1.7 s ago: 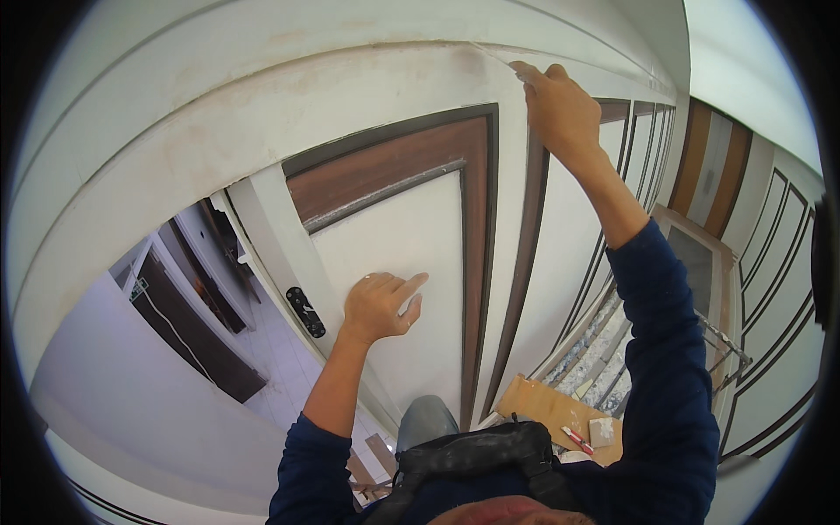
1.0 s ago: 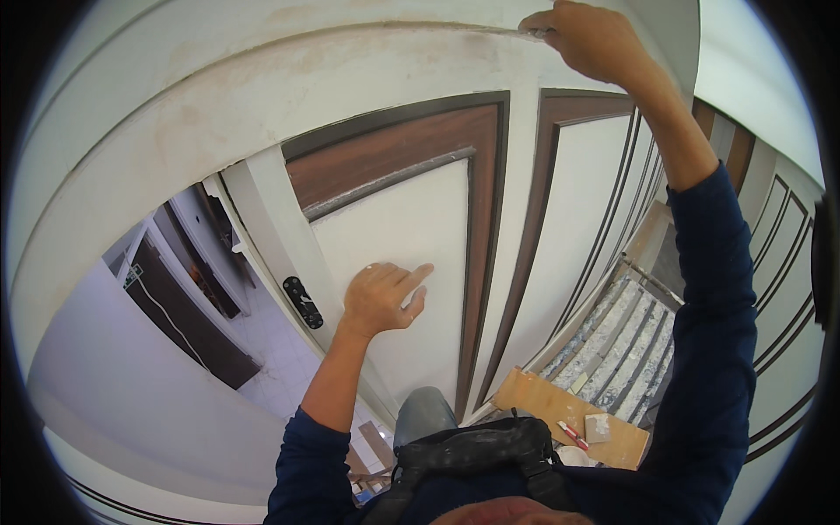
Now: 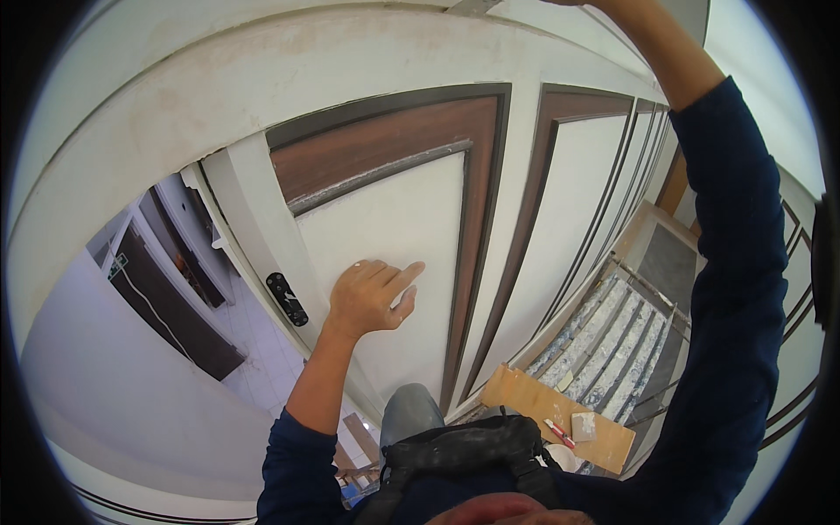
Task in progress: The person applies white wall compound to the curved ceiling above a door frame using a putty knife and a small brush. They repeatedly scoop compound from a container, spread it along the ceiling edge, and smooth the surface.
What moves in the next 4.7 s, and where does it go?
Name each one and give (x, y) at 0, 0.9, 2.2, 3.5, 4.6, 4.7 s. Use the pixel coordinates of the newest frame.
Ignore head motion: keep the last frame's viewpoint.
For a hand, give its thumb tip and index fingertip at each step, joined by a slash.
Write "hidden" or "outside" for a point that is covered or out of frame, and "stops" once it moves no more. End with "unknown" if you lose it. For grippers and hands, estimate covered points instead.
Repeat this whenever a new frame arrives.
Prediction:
putty knife with handle: (475, 7) (506, 19) (409, 2) (518, 384) (415, 349) (456, 360)
left hand: (406, 287)/(418, 265) (406, 287)/(419, 266) (411, 285)/(421, 266) (255, 174)/(186, 134) (220, 365)/(234, 361) (175, 378)/(181, 363)
right hand: outside (558, 38)/(540, 21) (469, 20)/outside (523, 388)/(521, 386) (435, 359)/(434, 364) (468, 370)/(462, 378)

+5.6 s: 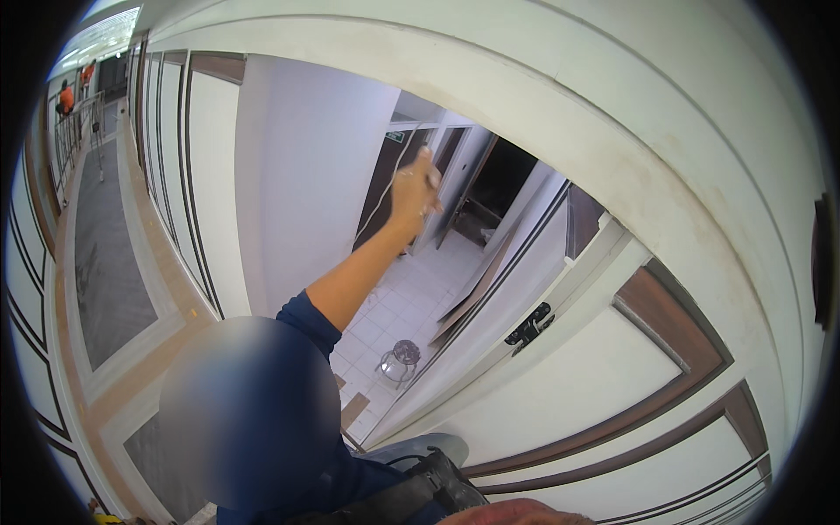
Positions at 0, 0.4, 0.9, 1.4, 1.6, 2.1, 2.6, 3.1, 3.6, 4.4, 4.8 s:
putty knife with handle: hidden hidden hidden (476, 518) (468, 516) outside outside outside outside stops
left hand: (425, 147)/(430, 183) (372, 48)/(362, 21) (519, 96)/(537, 78) (636, 252)/(673, 203) (640, 281)/(674, 247) (615, 338)/(653, 333) (622, 294)/(638, 283) (615, 281)/(625, 272) (612, 269)/(620, 259) (609, 260)/(619, 255) (615, 274)/(628, 268)
right hand: (498, 443)/(491, 441) (499, 446)/(493, 444) (506, 465)/(500, 462) (461, 514)/(460, 512) (442, 518)/(445, 515) outside outside outside outside outside outside

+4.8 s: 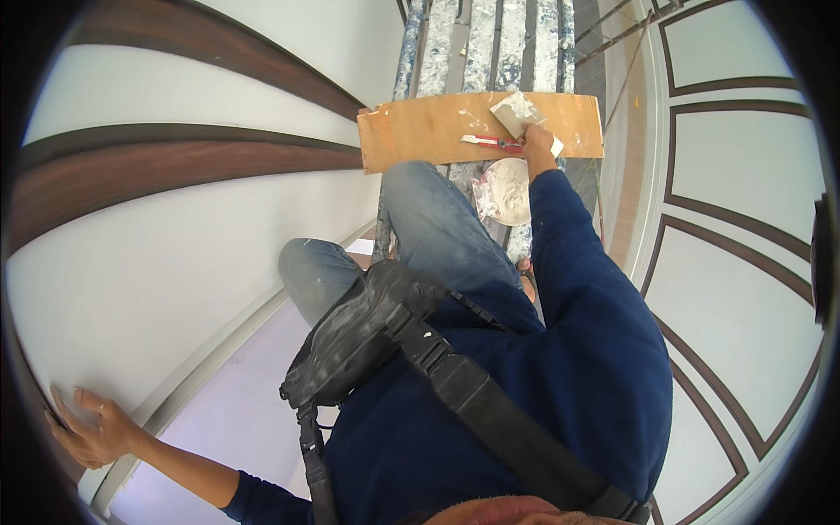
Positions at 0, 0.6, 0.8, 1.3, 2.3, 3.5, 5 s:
flat rectangular scraper plate: (517, 114) (427, 83) (393, 101) (373, 181) (494, 121) (517, 190) hidden
left hand: (63, 392)/(52, 393) (74, 375)/(53, 372) (83, 370)/(57, 365) (90, 356)/(68, 350) (213, 327)/(195, 311) (216, 323)/(201, 303) (131, 302)/(110, 292)
right hand: (522, 123)/(523, 125) (470, 103)/(464, 93) (415, 125)/(417, 119) (393, 174)/(384, 166) (506, 115)/(511, 107) (524, 186)/(534, 178) unknown

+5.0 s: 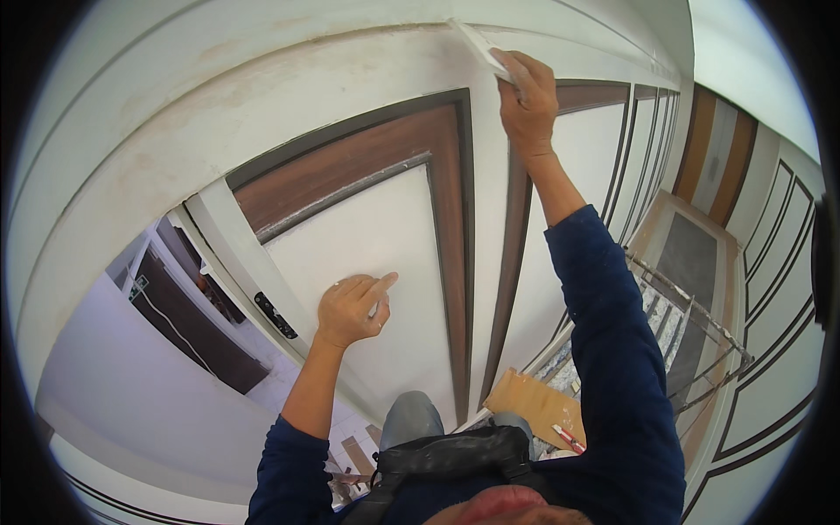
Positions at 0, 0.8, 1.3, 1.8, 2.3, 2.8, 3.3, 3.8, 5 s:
flat rectangular scraper plate: (480, 50) (438, 27) (481, 14) (441, 28) (443, 21) (463, 19) (432, 21) (498, 23) (423, 24)
right hand: (504, 77)/(497, 54) (473, 33)/(456, 17) (504, 25)/(505, 7) (471, 34)/(459, 19) (470, 20)/(471, 9) (492, 17)/(495, 8) (460, 23)/(467, 14) (510, 25)/(511, 11) (467, 23)/(471, 12)

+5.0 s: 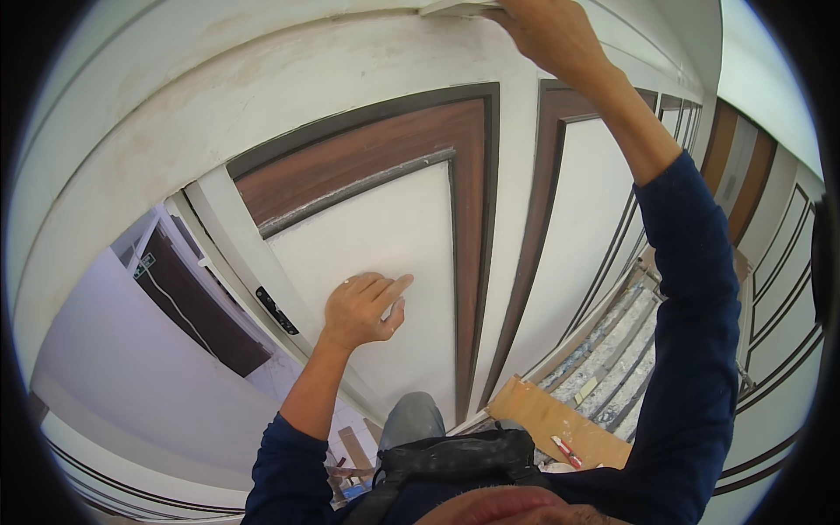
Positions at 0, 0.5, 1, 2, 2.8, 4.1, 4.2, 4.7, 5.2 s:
flat rectangular scraper plate: (459, 8) (533, 16) (561, 24) (542, 19) (481, 8) (494, 17) (524, 22) (533, 15) (464, 10)
right hand: (507, 11)/outside (561, 23)/(570, 18) (582, 33)/(583, 23) (560, 27)/(560, 15) (506, 10)/outside (520, 24)/(514, 10) (536, 30)/(530, 17) (545, 17)/(549, 8) (504, 7)/outside

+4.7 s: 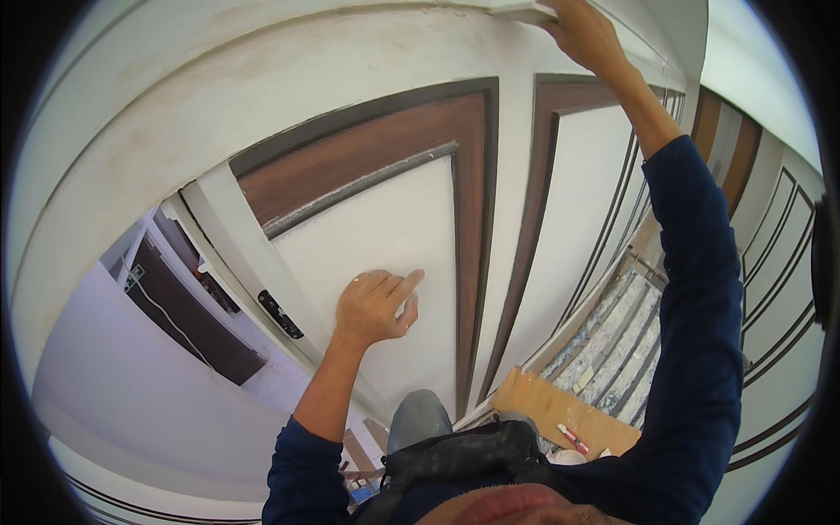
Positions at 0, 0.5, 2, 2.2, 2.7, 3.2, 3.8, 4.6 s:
putty knife with handle: (604, 454) (604, 454) (600, 458) (607, 464) (603, 393) (609, 384) (599, 385) (596, 354)
flat rectangular scraper plate: (522, 12) (457, 8) (516, 380) (520, 376) (578, 369) (584, 362) (556, 349) (564, 349)
left hand: (409, 295)/(419, 275) (400, 298)/(412, 278) (509, 383)/(508, 375) (514, 381)/(514, 367) (558, 377)/(568, 362) (563, 372)/(579, 357) (537, 353)/(557, 345) (538, 336)/(560, 338)
right hand: (535, 14)/(538, 6) (496, 4)/outside (578, 468)/(596, 472) (587, 470)/(598, 475) (591, 416)/(592, 406) (595, 407)/(596, 399) (588, 415)/(586, 401) (589, 374)/(596, 369)

